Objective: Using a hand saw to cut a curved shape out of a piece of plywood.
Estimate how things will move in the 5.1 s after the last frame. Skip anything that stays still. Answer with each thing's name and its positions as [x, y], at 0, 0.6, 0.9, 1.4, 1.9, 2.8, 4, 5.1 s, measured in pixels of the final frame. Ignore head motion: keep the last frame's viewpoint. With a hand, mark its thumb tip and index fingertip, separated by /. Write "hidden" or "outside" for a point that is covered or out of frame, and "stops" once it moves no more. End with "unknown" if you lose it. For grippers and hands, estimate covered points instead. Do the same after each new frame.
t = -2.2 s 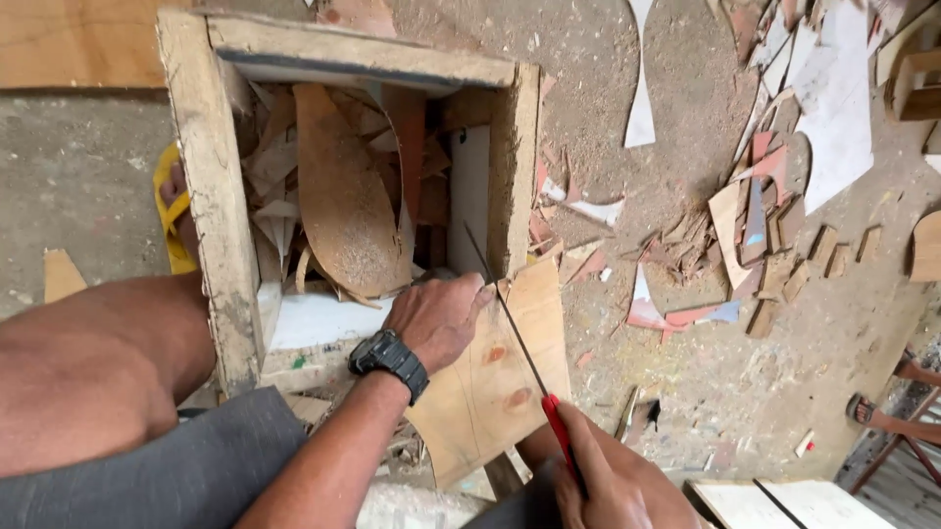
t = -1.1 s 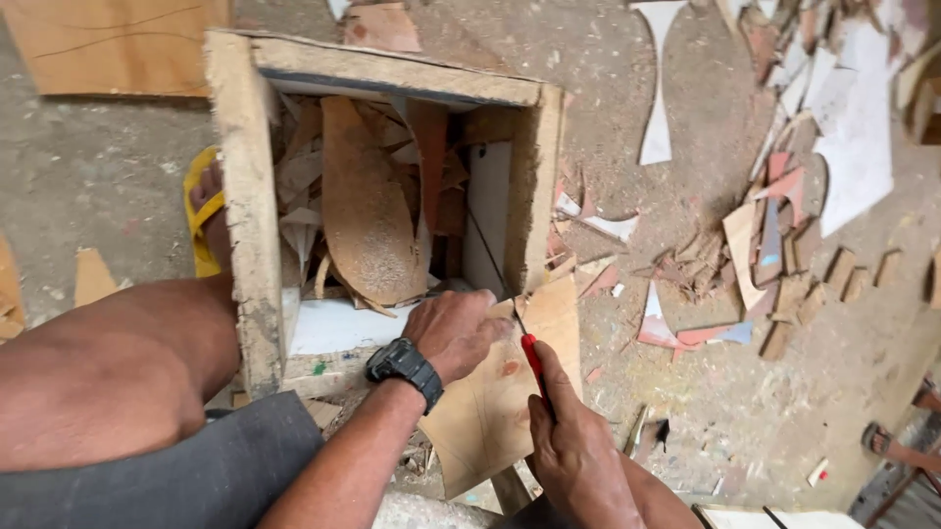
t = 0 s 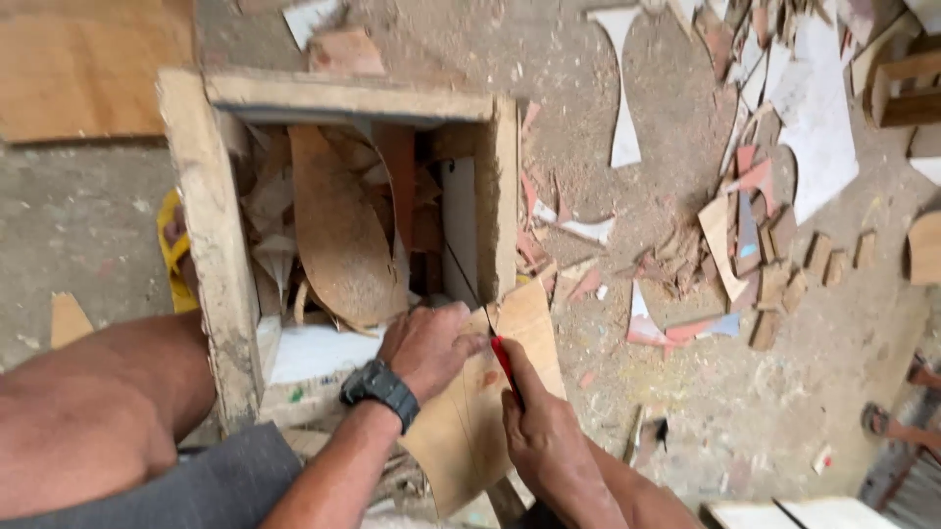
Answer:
red-handled hand saw: [488, 325] [532, 400] [528, 396] [524, 401] [494, 343] [568, 374] [523, 387] [500, 331]
plywood piece with pencil outlines and two knots: [479, 397] [486, 395] [485, 393] [488, 390] [472, 384] stops
left hand: [486, 333]/[452, 341] [489, 334]/[453, 341] [490, 337]/[453, 343] [491, 336]/[451, 340] [482, 330]/[452, 334] [516, 319]/[487, 298] [482, 322]/[460, 325] [483, 322]/[460, 333]
right hand: [508, 392]/[505, 331] [559, 494]/[560, 424] [564, 482]/[550, 422] [542, 443]/[542, 438] [504, 421]/[517, 360] [571, 474]/[594, 424] [522, 475]/[530, 416] [511, 413]/[527, 355]

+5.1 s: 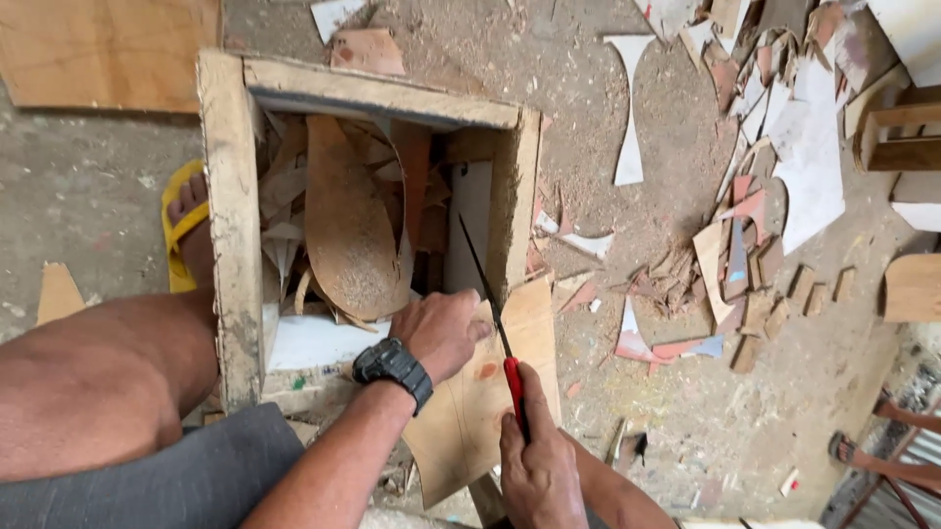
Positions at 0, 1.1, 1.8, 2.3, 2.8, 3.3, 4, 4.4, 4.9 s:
red-handled hand saw: [503, 338] [516, 372] [506, 354] [531, 396] [505, 354] [523, 399] [502, 344] [504, 343] [535, 405]
plywood piece with pencil outlines and two knots: [479, 386] [479, 390] [480, 390] [479, 387] [478, 385] [474, 387] [456, 376] [455, 374] [454, 364]
left hand: [487, 328]/[464, 338] [485, 327]/[460, 335] [486, 328]/[461, 331] [481, 328]/[460, 328] [482, 330]/[460, 329] [478, 323]/[459, 333] [491, 363]/[463, 307] [490, 362]/[465, 308] [487, 347]/[467, 295]
right hand: [512, 420]/[529, 363] [533, 465]/[543, 405] [523, 431]/[521, 382] [553, 500]/[555, 431] [526, 453]/[532, 388] [546, 481]/[546, 422] [520, 436]/[525, 372] [533, 448]/[528, 379] [559, 491]/[557, 447]

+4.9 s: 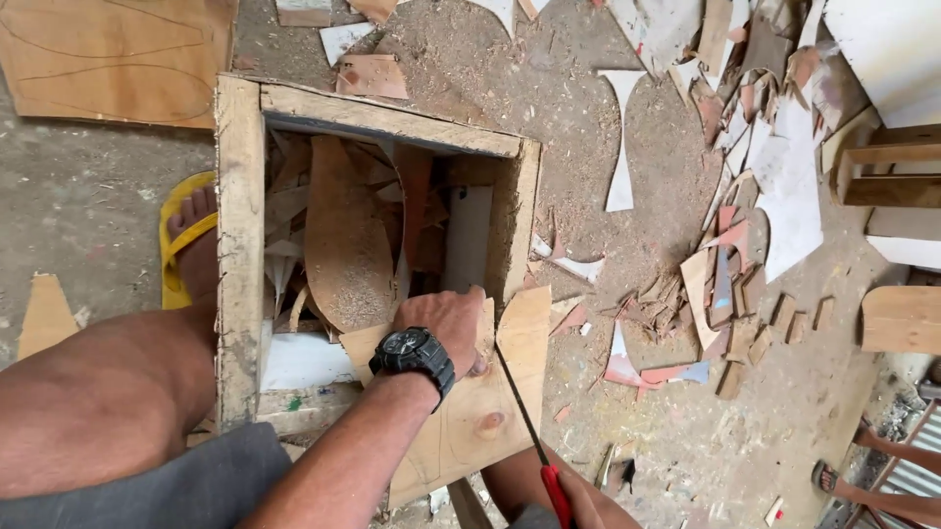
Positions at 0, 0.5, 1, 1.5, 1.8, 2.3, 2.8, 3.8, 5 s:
red-handled hand saw: [531, 428] [512, 390] [497, 362] [500, 365] [500, 368] [510, 387] [504, 392] [531, 469] [529, 460]
plywood piece with pencil outlines and two knots: [453, 385] [453, 390] [449, 382] [446, 378] [442, 374] [448, 365] [444, 374] [445, 379] [452, 366]
left hand: [486, 368]/[468, 316] [479, 364]/[469, 316] [477, 360]/[462, 316] [461, 337]/[484, 283] [486, 414]/[471, 344] [478, 410]/[469, 343] [484, 417]/[469, 343] [484, 419]/[470, 340] [484, 403]/[479, 355]
right hand: [553, 516]/[551, 470] [536, 468]/[529, 407] [510, 438]/[516, 378] [502, 431]/[519, 376] [501, 428]/[515, 374] [521, 481]/[532, 422] [512, 468]/[523, 403] outside/[544, 493] outside/[543, 486]

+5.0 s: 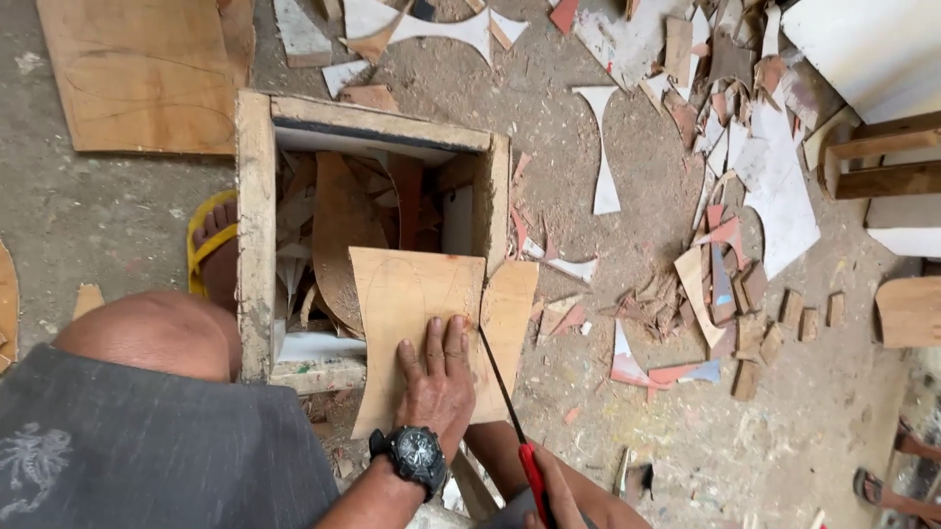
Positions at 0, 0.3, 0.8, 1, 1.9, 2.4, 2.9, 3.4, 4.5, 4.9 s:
red-handled hand saw: [516, 422] [487, 358] [492, 366] [484, 351] [490, 370] [476, 355] [512, 416] [485, 369] [482, 343] [509, 409]
plywood piece with pencil outlines and two knots: [441, 342] [436, 344] [437, 342] [437, 343] [440, 342] [435, 348] [436, 338] [434, 332] [435, 305] [433, 306]
left hand: [474, 376]/[465, 330] [464, 379]/[464, 333] [462, 380]/[464, 333] [467, 380]/[463, 333] [463, 382]/[466, 331] [453, 392]/[466, 336] [464, 384]/[464, 333] [449, 382]/[462, 327] [448, 362]/[460, 311] [453, 354]/[457, 311]
right hand: [530, 510]/[530, 444] [497, 424]/[499, 367] [503, 439]/[504, 384] [492, 414]/[495, 359] [487, 458]/[489, 390] [484, 401]/[481, 352] [537, 504]/[530, 438] [497, 431]/[498, 374] [490, 397]/[493, 342] [524, 451]/[516, 400]

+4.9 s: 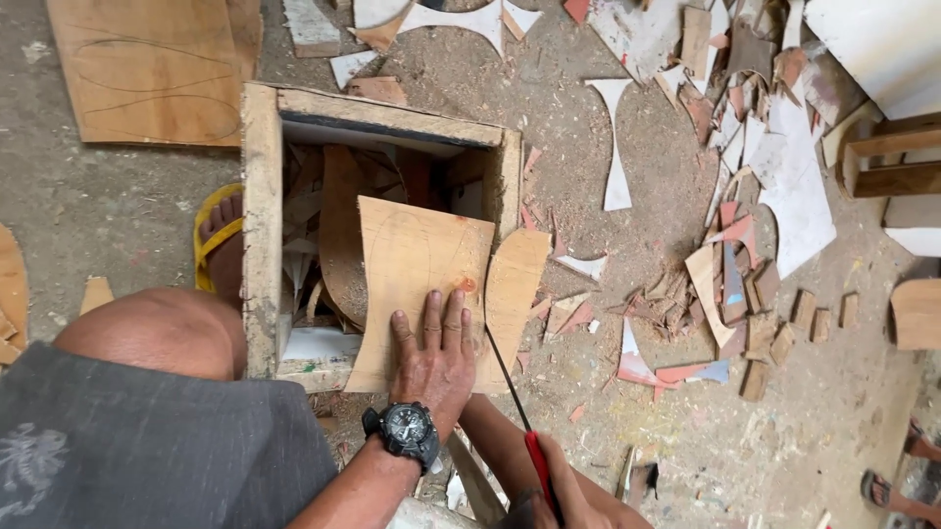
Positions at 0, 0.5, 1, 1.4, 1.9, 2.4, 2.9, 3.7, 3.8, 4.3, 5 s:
red-handled hand saw: [520, 408] [491, 347] [525, 422] [489, 346] [492, 360] [524, 417] [488, 353] [494, 359] [490, 354] [531, 418] [492, 358]
left hand: [463, 350]/[468, 305] [451, 362]/[477, 314] [450, 358]/[473, 314] [451, 360]/[475, 318] [458, 357]/[474, 317] [445, 362]/[469, 313] [456, 364]/[478, 323] [456, 358]/[478, 327] [453, 359]/[478, 325] [446, 359]/[480, 319] [456, 357]/[481, 320]
right hand: [536, 452]/[528, 399] [494, 400]/[504, 348] [540, 433]/[536, 393] [496, 405]/[500, 351] [501, 420]/[505, 368] [545, 499]/[540, 441] [494, 406]/[502, 353] [501, 411]/[503, 356] [499, 409]/[504, 357] [549, 464]/[533, 416] [496, 412]/[506, 359]

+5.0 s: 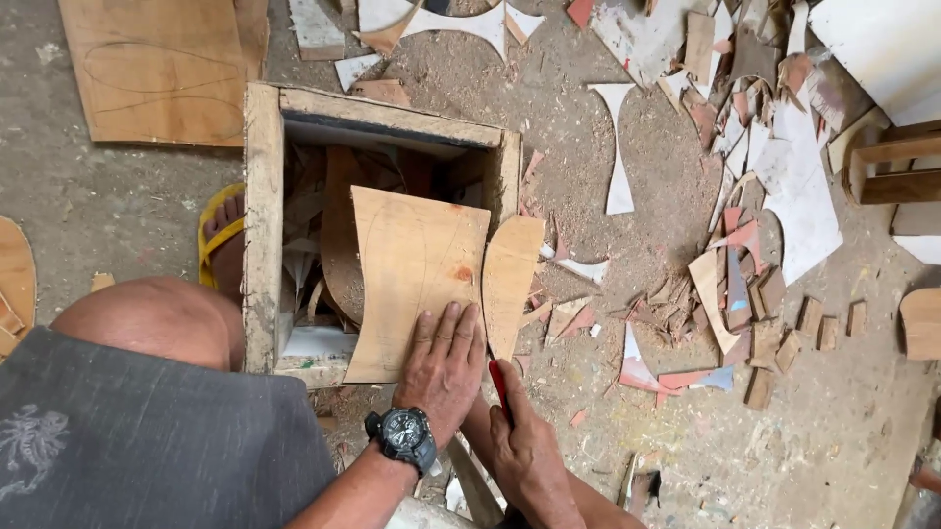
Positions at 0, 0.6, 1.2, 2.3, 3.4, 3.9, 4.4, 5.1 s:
red-handled hand saw: [491, 357] [531, 433] [488, 349] [493, 364] [491, 369] [491, 362] [489, 357] [493, 354]
plywood piece with pencil outlines and two knots: [440, 288] [439, 284] [437, 276] [438, 277] [431, 282] [435, 276] [437, 266] [441, 263]
left hand: [456, 356]/[481, 320] [452, 349]/[479, 319] [451, 351]/[476, 316] [445, 350]/[477, 311] [446, 392]/[473, 355] [449, 388]/[473, 350] [465, 354]/[461, 354] [462, 366]/[456, 372]
right hand: [495, 411]/[505, 358] [529, 461]/[529, 409] [491, 402]/[500, 350] [496, 419]/[507, 367] [484, 433]/[507, 374] [497, 419]/[510, 366] stops

